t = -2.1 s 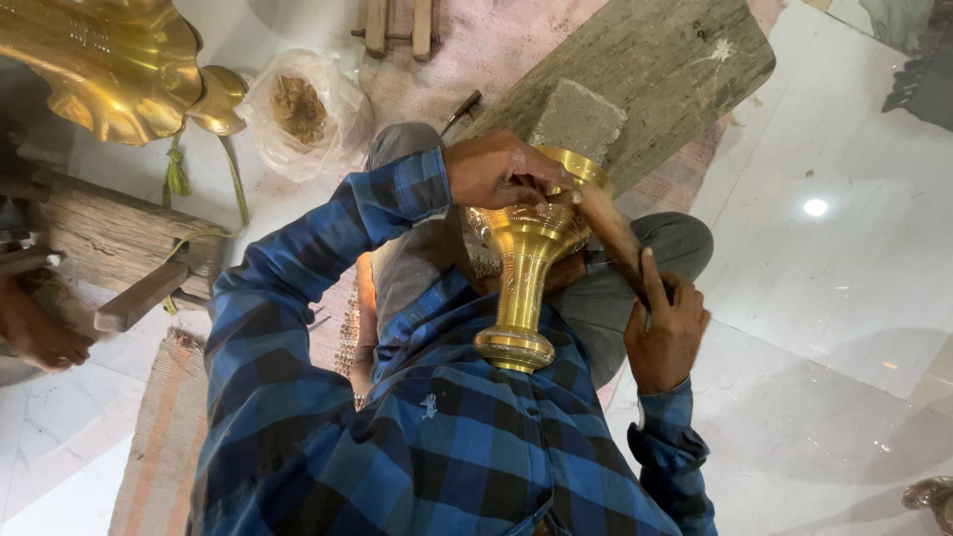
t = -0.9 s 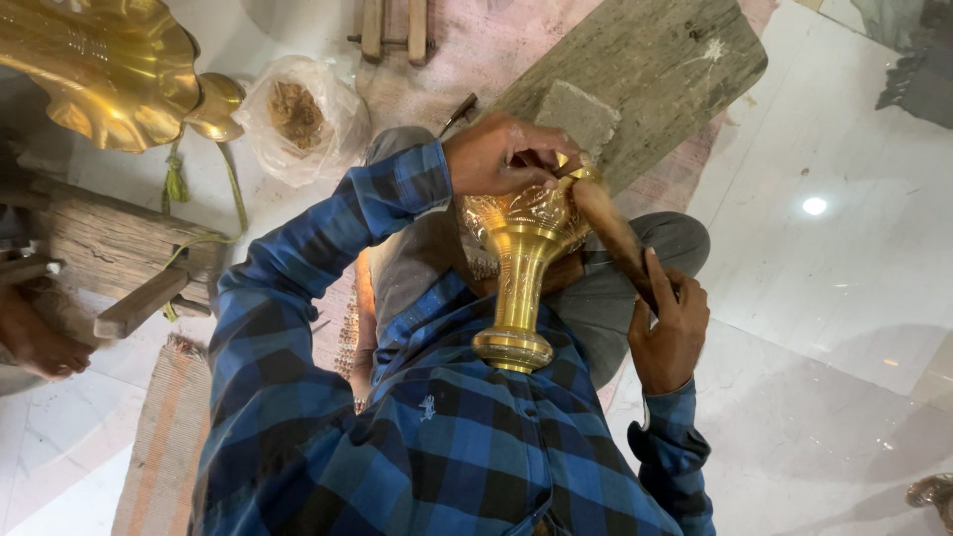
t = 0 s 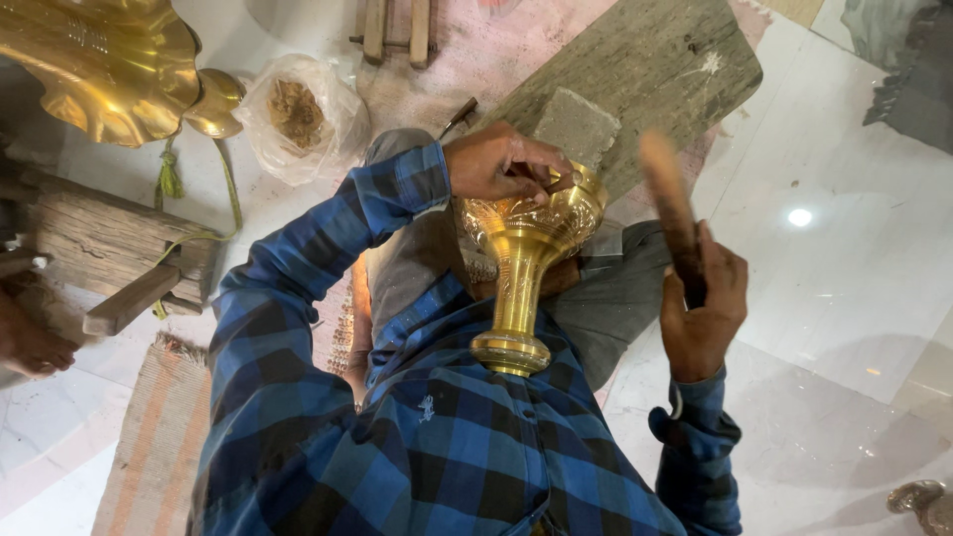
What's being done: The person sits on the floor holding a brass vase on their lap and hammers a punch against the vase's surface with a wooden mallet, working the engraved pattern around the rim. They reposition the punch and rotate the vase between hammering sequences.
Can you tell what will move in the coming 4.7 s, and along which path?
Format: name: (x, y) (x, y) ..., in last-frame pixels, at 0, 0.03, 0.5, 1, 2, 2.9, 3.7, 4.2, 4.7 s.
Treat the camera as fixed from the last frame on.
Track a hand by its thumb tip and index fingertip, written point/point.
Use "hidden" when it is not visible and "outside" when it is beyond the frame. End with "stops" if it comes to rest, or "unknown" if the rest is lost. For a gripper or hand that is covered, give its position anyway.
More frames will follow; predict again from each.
flat wooden mallet: (675, 216) (689, 210) (651, 185) (630, 210) (715, 212) (641, 240) (673, 237) (688, 257) (632, 241)
left hand: (542, 200)/(575, 171) (541, 200)/(576, 172) (541, 198)/(566, 171) (539, 199)/(573, 174) (557, 194)/(594, 174) (552, 198)/(584, 185) (553, 203)/(587, 188) (553, 206)/(583, 191) (549, 203)/(578, 191)
right hand: (673, 270)/(704, 227) (676, 268)/(711, 223) (692, 261)/(691, 208) (675, 270)/(666, 224) (671, 276)/(725, 230) (650, 299)/(668, 251) (664, 283)/(703, 245) (659, 295)/(702, 264) (639, 299)/(662, 256)

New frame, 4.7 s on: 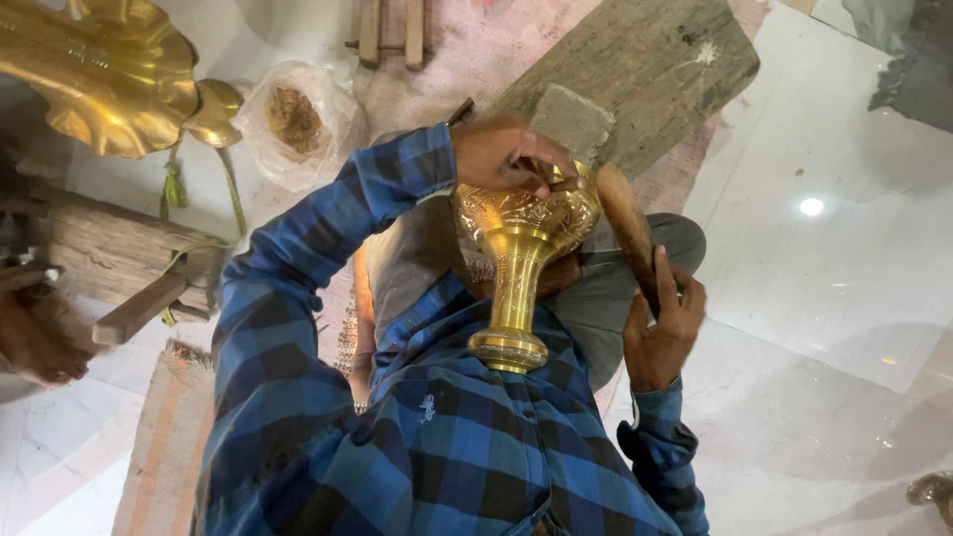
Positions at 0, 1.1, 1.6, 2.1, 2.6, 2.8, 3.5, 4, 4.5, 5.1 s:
flat wooden mallet: (633, 235) (707, 233) (633, 229) (614, 215) (680, 186) (667, 200) (656, 147) (633, 69) (636, 63) (615, 111)
small metal punch: (548, 179) (540, 178) (542, 175) (542, 162) (529, 160) (526, 166) (524, 154) (526, 154) stops
left hand: (548, 199)/(577, 187) (543, 197)/(576, 175) (546, 191)/(577, 169) (548, 177)/(568, 147) (540, 153)/(551, 122) (530, 159)/(542, 109) (539, 164)/(545, 115) (542, 164)/(546, 116) (550, 163)/(555, 113) (550, 163)/(556, 112)
right hand: (642, 294)/(663, 249) (663, 276)/(705, 246) (645, 285)/(665, 234) (650, 276)/(651, 227) (669, 251)/(702, 203) (650, 264)/(679, 221) (680, 206)/(698, 147) (677, 154)/(680, 67) (674, 147)/(684, 62) (692, 163)/(655, 104)

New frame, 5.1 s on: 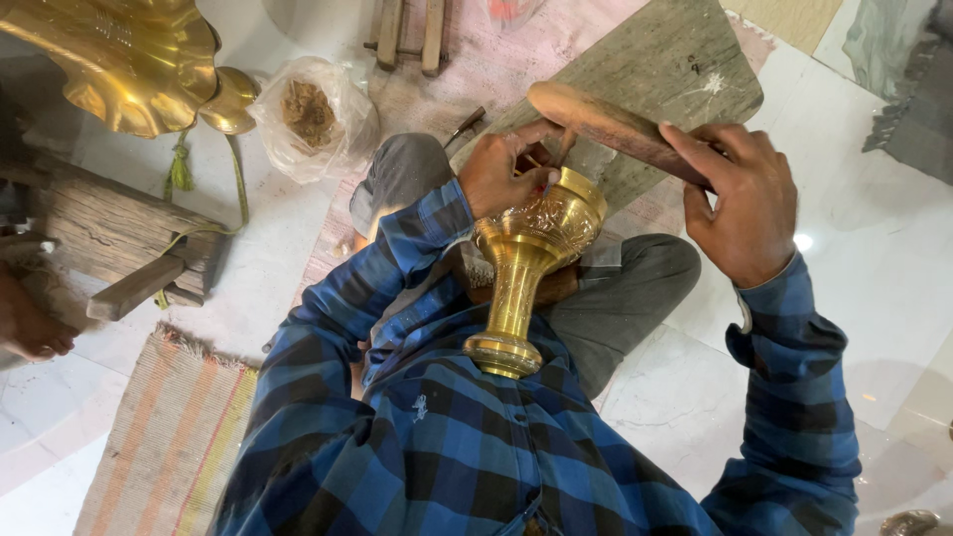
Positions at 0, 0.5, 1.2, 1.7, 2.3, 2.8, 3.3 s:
flat wooden mallet: (622, 131) (630, 136) (638, 154) (640, 158) (679, 155) (669, 177) (671, 183)
left hand: (555, 176)/(564, 128) (554, 176)/(569, 132) (562, 184)/(581, 138) (562, 187)/(585, 142) (566, 192)/(588, 152) (565, 195)/(590, 155) (563, 196)/(592, 161)
right hand: (693, 187)/(662, 128) (699, 199)/(672, 135) (691, 215)/(674, 152) (692, 219)/(674, 159) (692, 229)/(712, 170) (691, 247)/(703, 187) (686, 255)/(704, 197)

